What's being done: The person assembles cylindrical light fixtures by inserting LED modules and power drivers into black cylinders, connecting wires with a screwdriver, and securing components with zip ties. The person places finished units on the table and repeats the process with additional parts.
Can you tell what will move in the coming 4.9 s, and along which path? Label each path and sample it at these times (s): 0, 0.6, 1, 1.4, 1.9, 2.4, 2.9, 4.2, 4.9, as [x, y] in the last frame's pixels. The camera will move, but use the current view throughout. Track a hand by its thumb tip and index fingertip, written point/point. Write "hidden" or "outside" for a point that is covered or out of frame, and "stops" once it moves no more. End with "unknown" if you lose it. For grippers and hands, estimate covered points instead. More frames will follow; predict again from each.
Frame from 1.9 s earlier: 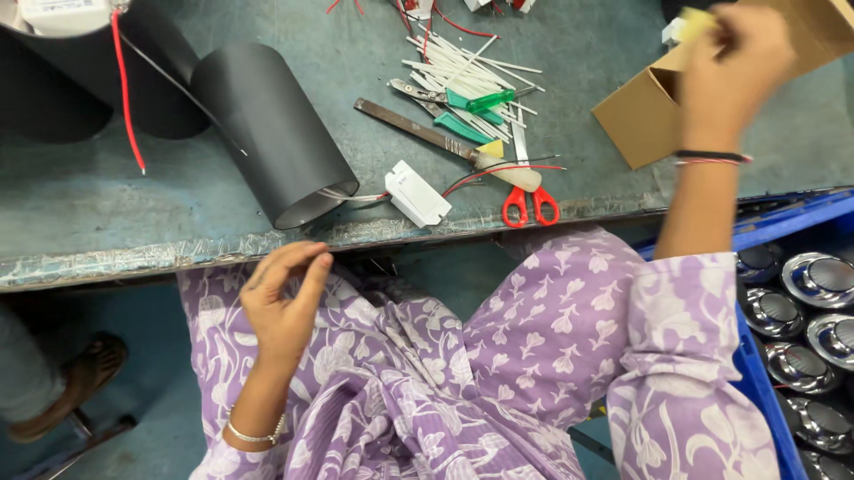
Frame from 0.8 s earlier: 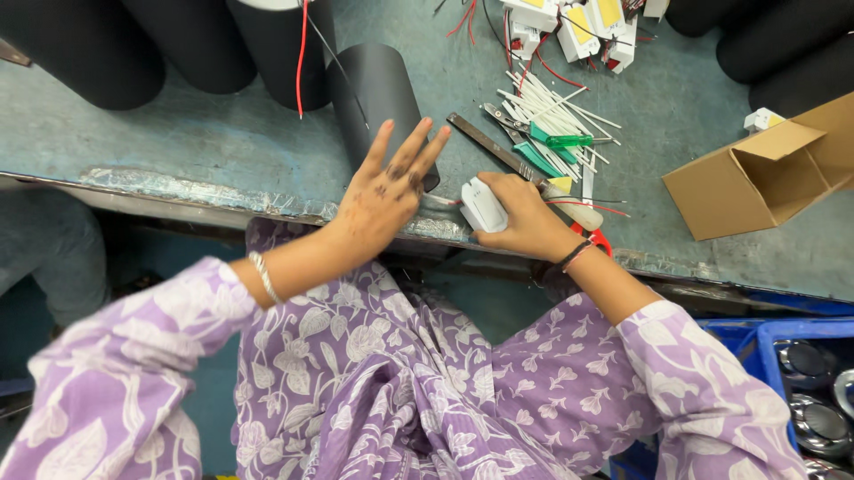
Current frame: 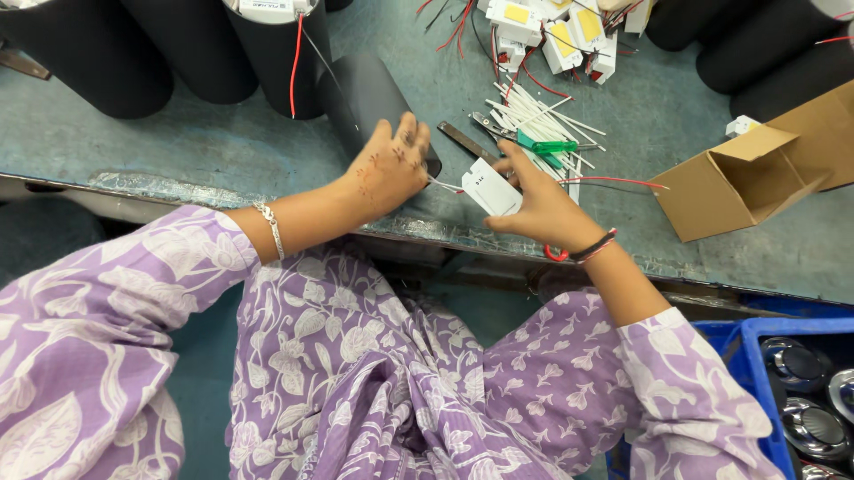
black cylindrical housing: [372, 113] [417, 180] [425, 182] [428, 185] [424, 197] [426, 184] [435, 181] [440, 169] [442, 181]
white LED driver with wires: [491, 189] [511, 160] [508, 155] [520, 82] [452, 113] [436, 180] [441, 178] [437, 159] [442, 167]
metal file with pale handle: [474, 147] [474, 147] [474, 147] [474, 147] [474, 147] hidden hidden [535, 188] [702, 129]
left hand: [404, 168]/[405, 157] [410, 134]/[395, 139] [431, 145]/[425, 138] [418, 143]/[417, 132] [443, 180]/[412, 157] [445, 213]/[430, 174] [447, 234]/[433, 189] [402, 213]/[438, 196] [423, 215]/[449, 201]
right hand: [487, 227]/[497, 143] [536, 204]/[496, 113] [524, 203]/[493, 113] [543, 128]/[503, 127] [480, 152]/[448, 156] [480, 188]/[455, 188] [480, 197]/[464, 191] [536, 207]/[529, 178] [678, 162]/[680, 121]

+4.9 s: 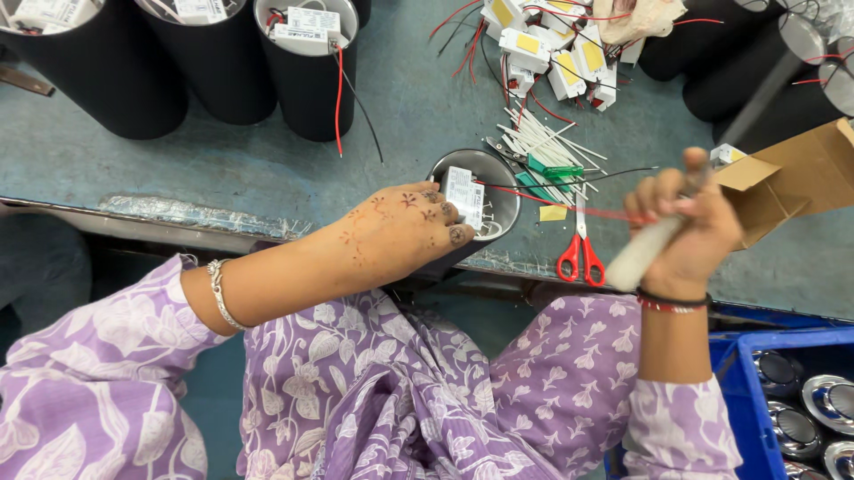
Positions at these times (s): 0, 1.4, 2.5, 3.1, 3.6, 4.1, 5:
black cylindrical housing: [464, 213] [471, 216] [463, 195] [313, 171] [124, 113] [34, 57] outside
white LED driver with wires: [463, 199] [469, 205] [461, 180] [304, 161] [96, 89] outside outside
metal file with pale handle: [707, 167] [639, 83] hidden [482, 198] stops
black cylinder with fitted driver: [310, 67] [310, 67] [310, 67] [310, 67] [256, 67] [221, 25] [214, 13]
left hand: [441, 245]/[467, 232] [451, 248]/[455, 229] [462, 233]/[447, 212] [354, 218]/[235, 154] [188, 176]/outside [111, 126]/outside [65, 125]/[33, 116]
right hand: [686, 198]/[688, 159] [614, 60]/[597, 112] [515, 200]/[519, 181] [405, 279]/[390, 220] [263, 169]/[320, 85] [209, 140]/[288, 69] [272, 184]/[282, 136]

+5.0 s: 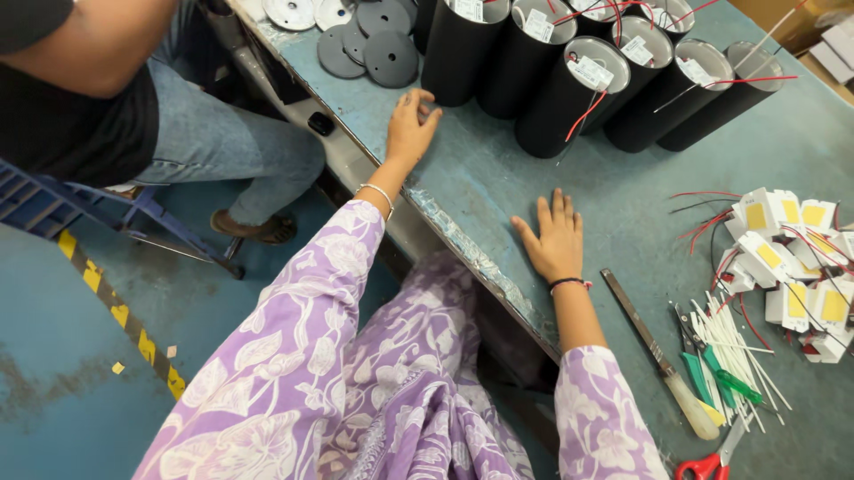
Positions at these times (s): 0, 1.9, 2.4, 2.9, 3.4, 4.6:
black cylindrical housing: hidden hidden [674, 296] [666, 312] [660, 322] [686, 324]
right hand: [514, 220]/[541, 196] [623, 446]/[608, 410] [643, 403]/[636, 395] [738, 346]/[731, 326] [776, 338]/[776, 342] [834, 328]/outside

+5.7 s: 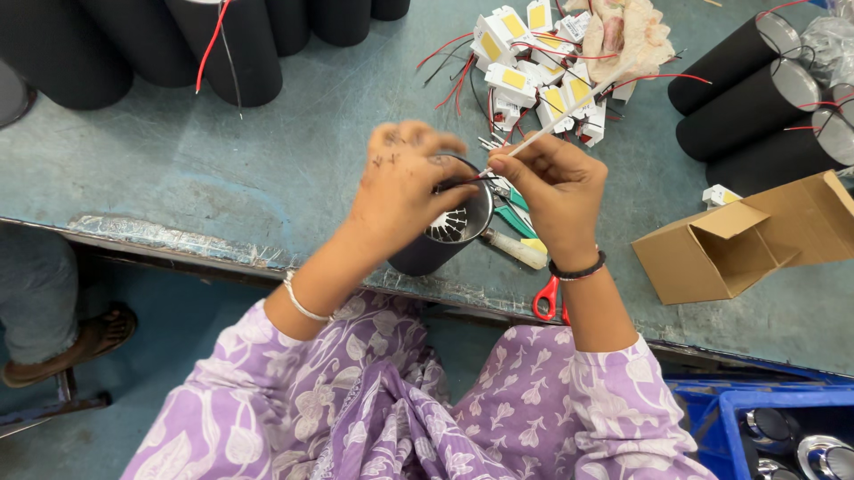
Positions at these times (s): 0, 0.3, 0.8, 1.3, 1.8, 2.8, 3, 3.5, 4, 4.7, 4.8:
black cylindrical housing: [440, 217] [433, 219] [430, 222] [435, 223] [440, 222] [448, 198] [449, 200] [430, 221] [438, 211] stops
white insulating sleeve: [558, 120] [555, 125] [482, 191] [483, 177] [477, 182] [474, 163] stops
white insulating sleeve: hidden hidden hidden hidden hidden hidden hidden [609, 97] [626, 117] [612, 120] [580, 124]
left hand: [472, 193]/[463, 180] [445, 198]/[440, 189] [436, 209]/[435, 195] [430, 204]/[433, 201] [445, 184]/[437, 180] [450, 236]/[452, 222] [445, 234]/[447, 219] [467, 194]/[461, 188] [475, 199]/[452, 197] [474, 198]/[452, 195] [477, 197]/[459, 193]
right hand: [496, 161]/[501, 154] [489, 167]/[493, 158] [449, 201]/[444, 184] [468, 191]/[474, 171] [465, 197]/[472, 156] [540, 186]/[536, 174] [546, 178]/[545, 164] [543, 169]/[545, 160] [511, 172]/[513, 160] [505, 178]/[506, 161] [496, 186]/[496, 166]

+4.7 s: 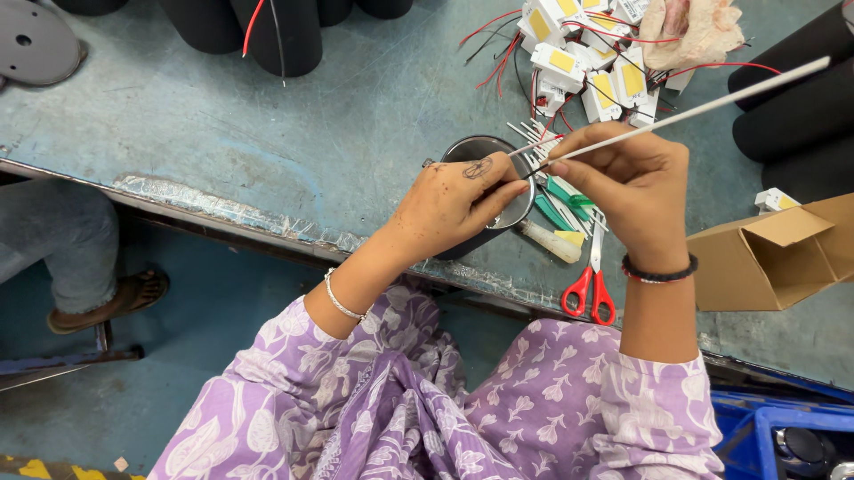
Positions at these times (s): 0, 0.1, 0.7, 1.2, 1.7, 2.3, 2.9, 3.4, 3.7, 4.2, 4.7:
black cylindrical housing: [478, 197] [479, 197] [454, 218] [467, 216] [469, 215] [472, 223] [471, 220] [483, 216] [480, 219] [475, 217] [470, 216]
white insulating sleeve: [687, 113] [648, 116] [594, 147] [585, 168] [566, 202] [590, 210] hidden hidden hidden hidden hidden
green-handled wire stripper: [555, 204] [555, 204] [555, 204] [555, 204] [555, 204] [555, 204] [555, 204] [555, 204] [544, 212] [593, 154] [688, 170]
left hand: [522, 188]/[498, 183] [524, 187]/[505, 181] [492, 211]/[486, 199] [475, 218]/[488, 194] [486, 195]/[483, 168] [502, 166]/[512, 152] [506, 184]/[522, 166] [536, 184]/[559, 165] [530, 181]/[542, 168] [526, 179]/[539, 160] [525, 175]/[537, 160]
right hand: [556, 169]/[560, 152] [546, 177]/[548, 156] [518, 197]/[519, 178] [516, 195]/[511, 177] [501, 213]/[495, 193] [478, 213]/[481, 198] [477, 221]/[481, 210] [558, 211]/[570, 192] [544, 231]/[547, 204] [581, 197]/[569, 177] [603, 230]/[735, 129]

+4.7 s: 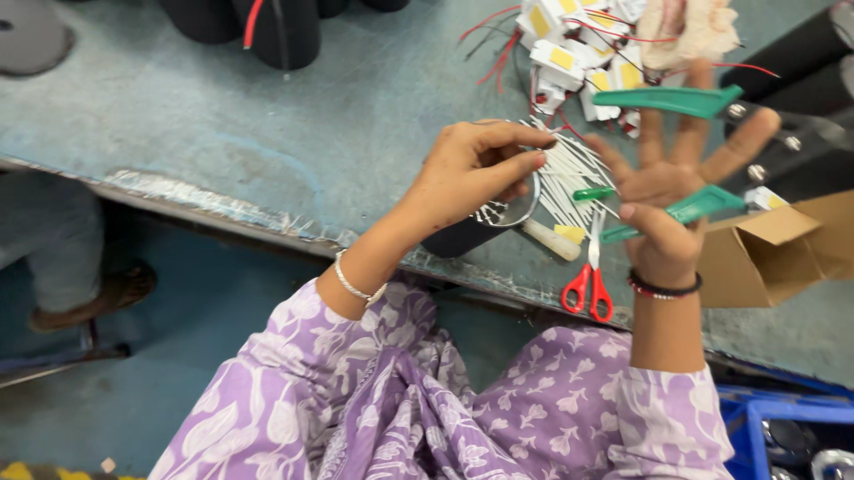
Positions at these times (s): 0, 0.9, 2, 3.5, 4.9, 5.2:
black cylindrical housing: [480, 203] [489, 205] [483, 206] [495, 196] [518, 197] [497, 201]
green-handled wire stripper: [714, 153] [598, 153] [596, 171] [581, 181] [557, 216] [557, 216]
left hand: [538, 160]/[550, 144] [538, 162]/[550, 146] [538, 161]/[542, 147] [550, 171]/[547, 161] [533, 239]/[528, 202] [495, 257]/[456, 196]
right hand: [617, 217]/[763, 111] [603, 185]/[599, 165] [594, 196]/[610, 184] [576, 194]/[569, 185] [577, 167]/[578, 161] [599, 187]/[587, 175]

